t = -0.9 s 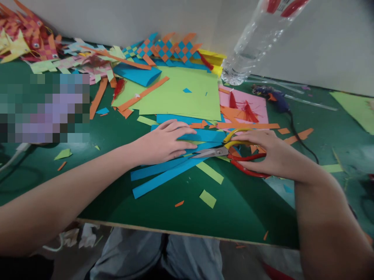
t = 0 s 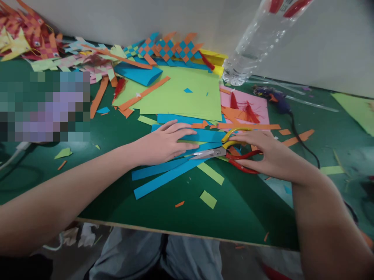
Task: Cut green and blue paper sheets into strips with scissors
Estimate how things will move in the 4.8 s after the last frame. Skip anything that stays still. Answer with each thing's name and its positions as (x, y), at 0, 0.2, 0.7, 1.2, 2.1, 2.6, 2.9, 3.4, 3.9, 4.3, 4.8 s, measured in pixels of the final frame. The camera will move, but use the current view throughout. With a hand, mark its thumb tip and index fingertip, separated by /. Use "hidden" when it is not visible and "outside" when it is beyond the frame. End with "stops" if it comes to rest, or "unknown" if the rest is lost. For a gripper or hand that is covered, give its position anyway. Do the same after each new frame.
scissors with red and yellow handles: (228, 152) (225, 153) (222, 154) (218, 155) (218, 156) (219, 155) (219, 154) (216, 155) (219, 157) (218, 158) (213, 158)
right hand: (234, 158)/(228, 141) (231, 160)/(224, 144) (229, 162)/(221, 145) (225, 164)/(216, 148) (223, 165)/(217, 148) (225, 163)/(220, 147) (224, 163)/(220, 146) (222, 164)/(218, 149) (225, 166)/(220, 150) (225, 167)/(219, 150) (220, 168)/(213, 151)

